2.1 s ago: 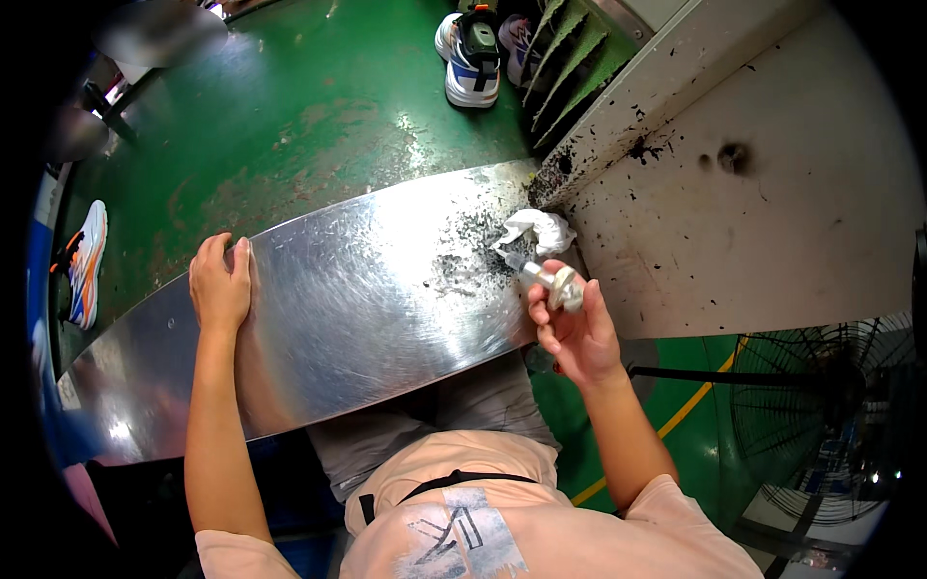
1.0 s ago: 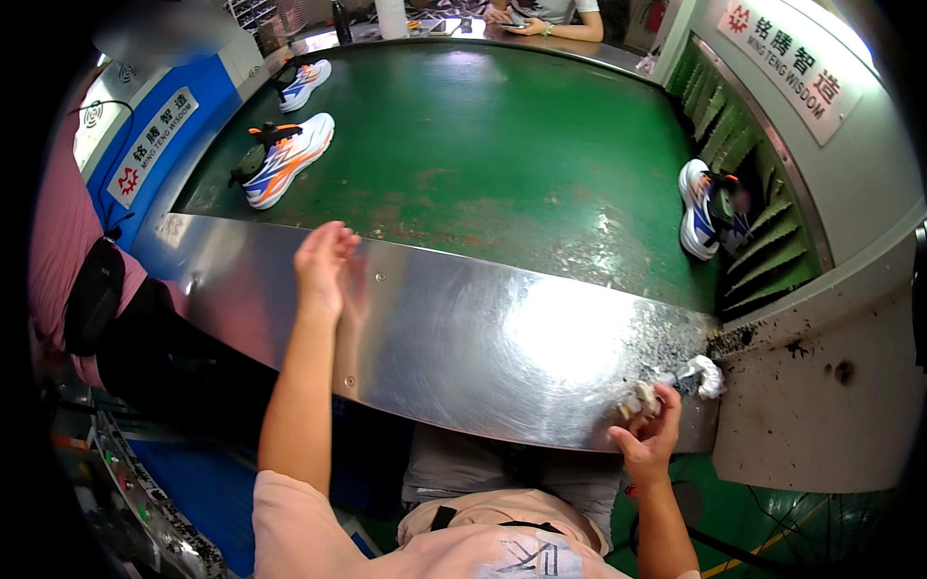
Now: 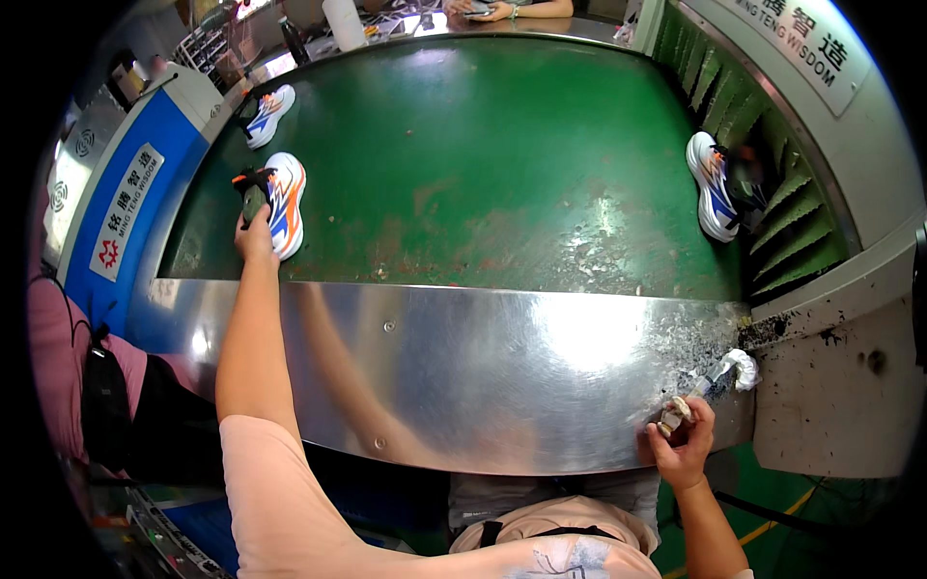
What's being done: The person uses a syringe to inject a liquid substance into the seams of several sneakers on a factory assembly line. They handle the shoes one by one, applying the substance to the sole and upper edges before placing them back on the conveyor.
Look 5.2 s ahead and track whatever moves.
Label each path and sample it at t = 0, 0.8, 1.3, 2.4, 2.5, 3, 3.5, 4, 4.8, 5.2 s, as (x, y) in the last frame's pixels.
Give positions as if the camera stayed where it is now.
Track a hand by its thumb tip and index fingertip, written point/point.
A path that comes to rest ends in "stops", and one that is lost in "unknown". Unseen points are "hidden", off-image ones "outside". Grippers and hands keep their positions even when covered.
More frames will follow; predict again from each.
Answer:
syringe with tape-wrapped plunger: (681, 410) (675, 403) (674, 399) (669, 402) (671, 400) (689, 412) (710, 400) (490, 352) (541, 382) (622, 443)
white, orange and blue sneaker: (275, 206) (473, 327) (566, 405) (592, 404) (591, 404) (562, 446) (533, 435) (536, 423) (537, 426) (526, 430)
left hand: (265, 203)/(252, 205) (454, 419)/(439, 359) (527, 450)/(571, 412) (558, 430)/(601, 374) (559, 432)/(601, 377) (545, 497)/(576, 470) (558, 507)/(573, 497) (565, 522)/(581, 506) (562, 524)/(575, 507) (554, 520)/(573, 509)
right hand: (648, 428)/(684, 399) (643, 423)/(679, 388) (644, 426)/(675, 388) (642, 425)/(673, 388) (642, 425)/(674, 388) (667, 437)/(684, 397) (803, 409)/(692, 374) (556, 258)/(455, 327) (602, 335)/(530, 354) (710, 454)/(611, 425)

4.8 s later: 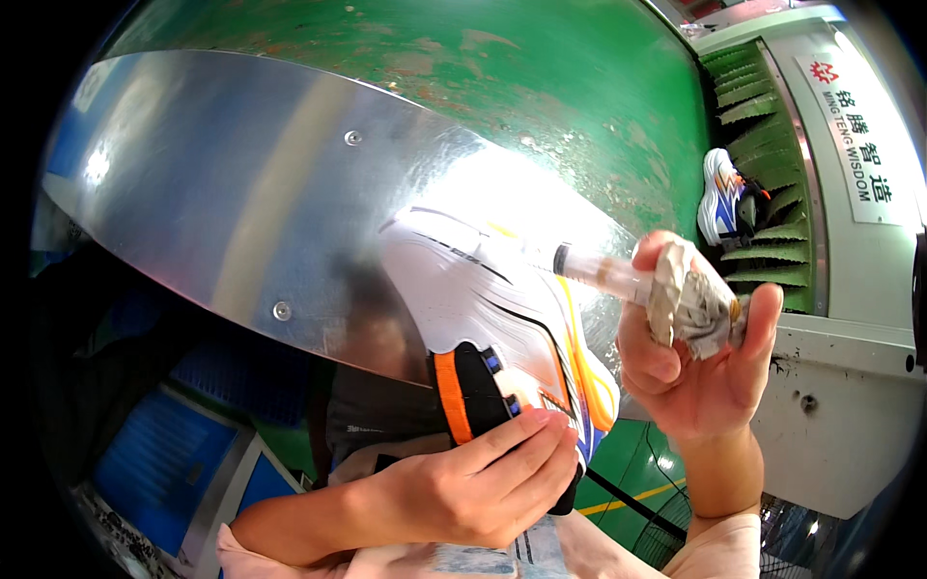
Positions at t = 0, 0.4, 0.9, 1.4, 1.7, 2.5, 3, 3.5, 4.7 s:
syringe with tape-wrapped plunger: (645, 287) (666, 391) (660, 454) (651, 450) (650, 446) (672, 432) (670, 446) (652, 408) (685, 458)
white, orange and blue sneaker: (504, 340) (505, 344) (535, 364) (569, 377) (582, 379) (636, 389) (634, 403) (659, 384) (522, 412)
left hand: (536, 476)/(556, 457) (529, 471)/(553, 459) (536, 453)/(555, 442) (544, 451)/(567, 418) (552, 452)/(580, 398) (627, 387)/(671, 329) (660, 367)/(660, 314) (645, 418)/(693, 371) (474, 475)/(483, 485)
right hand: (788, 264)/(615, 244) (772, 420)/(635, 366) (736, 488)/(634, 433) (717, 468)/(641, 440) (707, 465)/(631, 434) (705, 461)/(643, 416) (688, 495)/(650, 432) (681, 413)/(663, 398) (763, 477)/(666, 450)

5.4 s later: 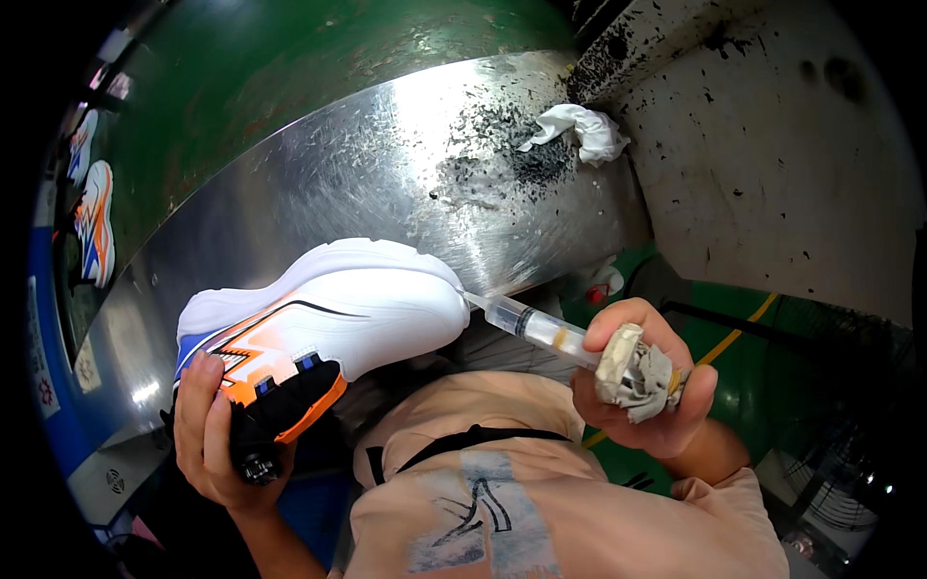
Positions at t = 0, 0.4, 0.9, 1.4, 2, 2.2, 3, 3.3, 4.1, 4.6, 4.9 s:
syringe with tape-wrapped plunger: (591, 350) (539, 325) (513, 360) (572, 221) (533, 225) (551, 235) (558, 189) (391, 203) (311, 228) (302, 241) (294, 241)
white, orange and blue sneaker: (319, 330) (337, 283) (308, 264) (227, 269) (293, 333) (293, 335) (208, 271) (221, 267) stops
left hand: (289, 406)/(218, 390) (263, 340)/(220, 256) (233, 288)/(213, 194) (173, 321)/(148, 280) (254, 400)/(202, 361) (257, 401)/(204, 364) (157, 297)/(149, 279) (153, 283)/(144, 266) (160, 274)/(149, 256) (152, 280)/(149, 262) (156, 273)/(149, 257)
right hand: (733, 380)/(559, 332) (633, 403)/(521, 309) (564, 496)/(506, 354) (627, 301)/(570, 192) (520, 298)/(512, 218) (660, 220)/(511, 218) (601, 241)/(555, 155) (354, 288)/(386, 166) (286, 311)/(310, 196) (279, 309)/(295, 214) (280, 301)/(290, 221)

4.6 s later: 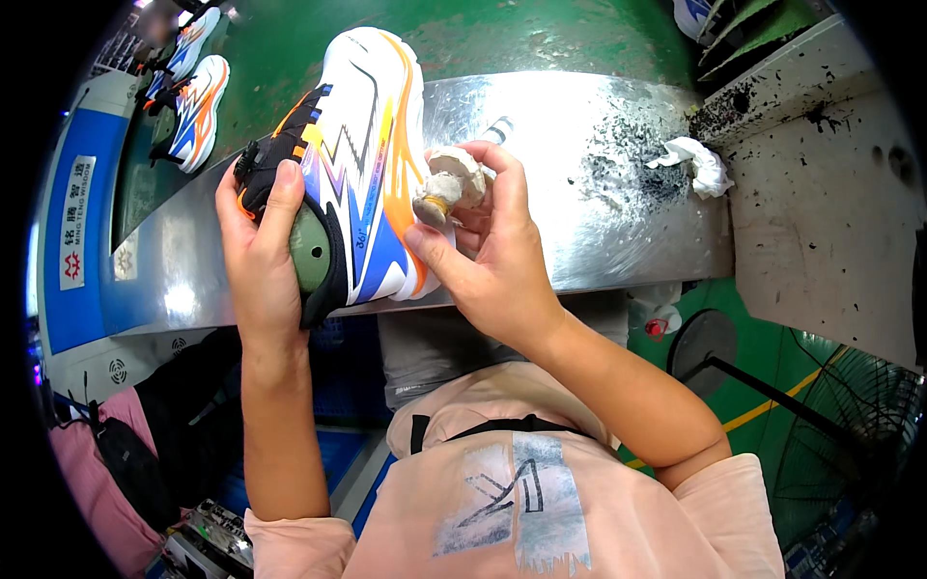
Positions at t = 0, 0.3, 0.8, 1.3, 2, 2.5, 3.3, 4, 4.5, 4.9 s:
syringe with tape-wrapped plunger: (458, 177) (449, 174) (514, 177) (590, 198) (582, 261) (538, 261) (663, 205) (659, 196) (648, 201) (644, 196)
white, orange and blue sneaker: (352, 174) (350, 177) (354, 181) (368, 179) (366, 184) (348, 190) (278, 199) (204, 227) (196, 231) (196, 231)
white, orange and blue sneaker: (194, 113) (194, 113) (194, 113) (194, 113) (194, 113) (194, 113) (194, 113) (194, 113) (223, 96) (334, 53)
left hand: (285, 158)/(274, 147) (293, 153)/(276, 144) (278, 171)/(267, 163) (328, 154)/(276, 139) (299, 173)/(273, 153) (294, 179)/(261, 158) (240, 199)/(213, 156) (184, 221)/(166, 197) (202, 98)/(186, 108) (286, 38)/(275, 48)
right hand: (413, 230)/(456, 151) (414, 224)/(451, 155) (467, 220)/(521, 144) (558, 238)/(590, 173) (701, 234)/(568, 226) (665, 235)/(514, 237) (656, 237)/(661, 190) (643, 236)/(661, 185) (615, 244)/(642, 196) (612, 236)/(640, 190)

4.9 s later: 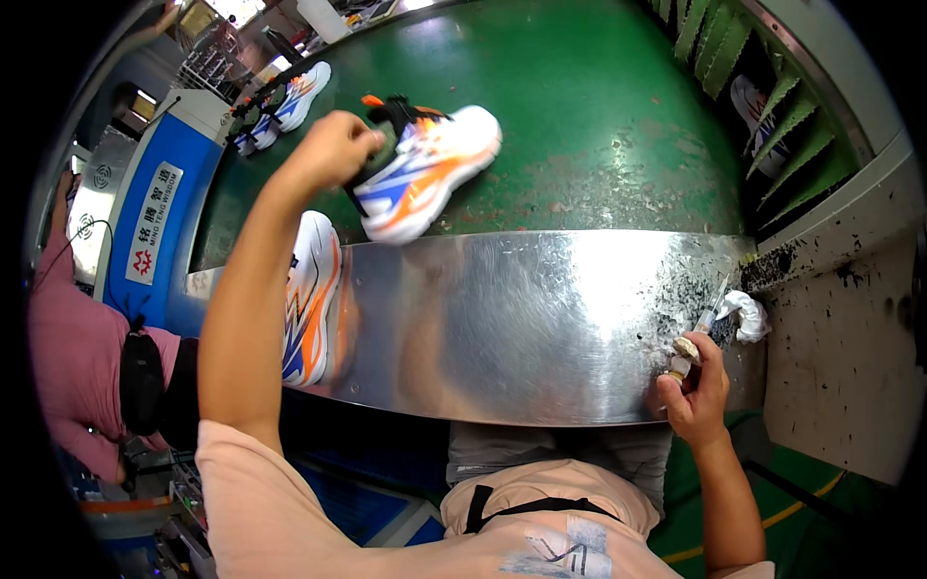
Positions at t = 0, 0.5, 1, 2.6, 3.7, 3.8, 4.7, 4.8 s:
syringe with tape-wrapped plunger: (691, 345) (673, 351) (687, 398) (664, 389) (338, 335) (351, 344) (566, 496) (586, 501)
white, orange and blue sneaker: (424, 171) (509, 298) (495, 363) (454, 393) (475, 396) (472, 400) (449, 411) (449, 414)
left hand: (379, 144)/(368, 150) (420, 357)/(439, 271) (448, 393)/(480, 349) (478, 486)/(484, 470) (479, 507)/(483, 489) (477, 507)/(483, 489) (465, 484)/(470, 475) (466, 479)/(469, 472)
right hand: (656, 381)/(689, 338) (645, 376)/(674, 330) (655, 436)/(679, 380) (684, 427)/(665, 361) (293, 254)/(342, 318) (303, 270)/(354, 325) (628, 561)/(571, 477) (656, 558)/(584, 481)

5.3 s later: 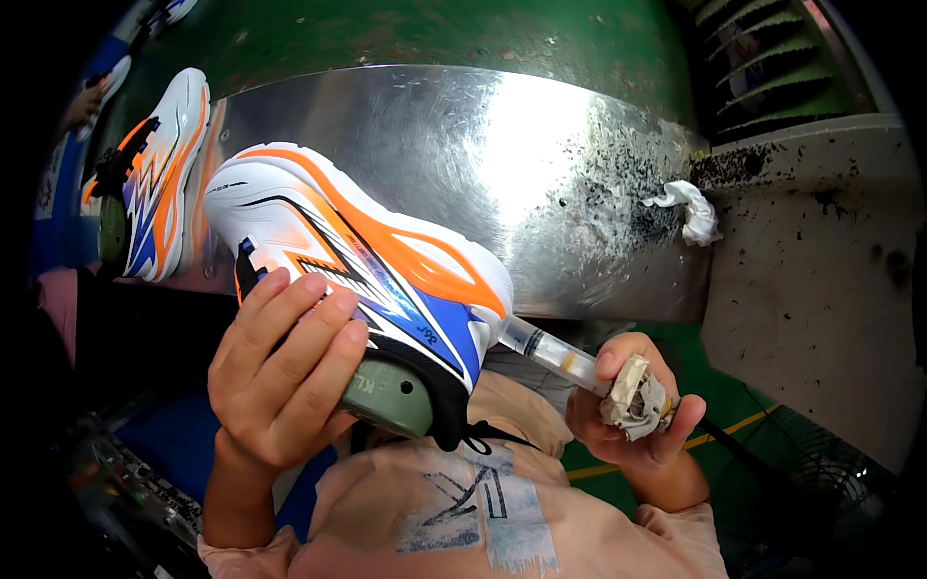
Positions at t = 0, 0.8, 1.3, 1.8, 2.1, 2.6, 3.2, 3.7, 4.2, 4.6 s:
syringe with tape-wrapped plunger: (597, 376) (616, 341) (649, 343) (590, 387) (652, 334) (452, 139) (369, 261) (591, 368) (658, 401) (661, 399)
white, orange and blue sneaker: (362, 282) (464, 244) (524, 279) (511, 287) (555, 176) (290, 279) (318, 294) (343, 305) (378, 302) (392, 282)
left hand: (366, 379)/(354, 325) (406, 291)/(479, 174) (518, 227)/(501, 130) (541, 185)/(479, 137) (546, 255)/(566, 160) (320, 309)/(308, 310) (320, 375)/(305, 379) (306, 373)/(290, 377) (334, 367)/(269, 337) (345, 340)/(277, 292)
right hand: (725, 409)/(577, 362) (699, 380)/(577, 320) (710, 408)/(609, 318) (615, 498)/(572, 367) (709, 351)/(655, 321) (547, 42)/(427, 113) (376, 54)/(408, 255) (816, 432)/(580, 358) (779, 442)/(635, 384) (757, 441)/(627, 377)

